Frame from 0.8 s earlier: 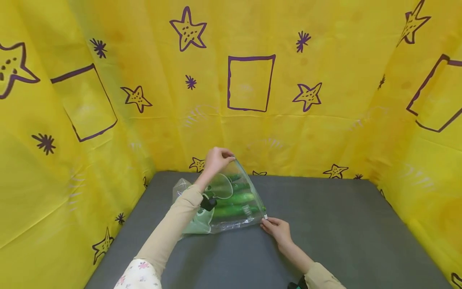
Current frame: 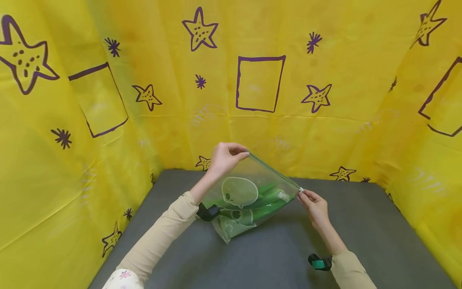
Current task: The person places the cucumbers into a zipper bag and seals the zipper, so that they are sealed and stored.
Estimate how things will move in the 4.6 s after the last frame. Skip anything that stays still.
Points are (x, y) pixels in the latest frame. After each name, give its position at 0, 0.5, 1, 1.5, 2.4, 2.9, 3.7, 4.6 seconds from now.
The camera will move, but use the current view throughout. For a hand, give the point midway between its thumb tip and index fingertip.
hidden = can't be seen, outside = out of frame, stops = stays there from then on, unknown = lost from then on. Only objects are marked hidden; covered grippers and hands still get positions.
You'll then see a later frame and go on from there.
clear zipper bag with green print, containing cucumbers: (249, 195) (269, 193) (268, 195) (264, 197) (255, 199) (249, 199) (254, 200) (264, 196)
left hand: (245, 153) (232, 149) (218, 150) (245, 142) (286, 164) (275, 165) (244, 160) (214, 153)
right hand: (297, 194) (323, 165) (322, 163) (308, 166) (287, 167) (279, 167) (299, 165) (319, 163)

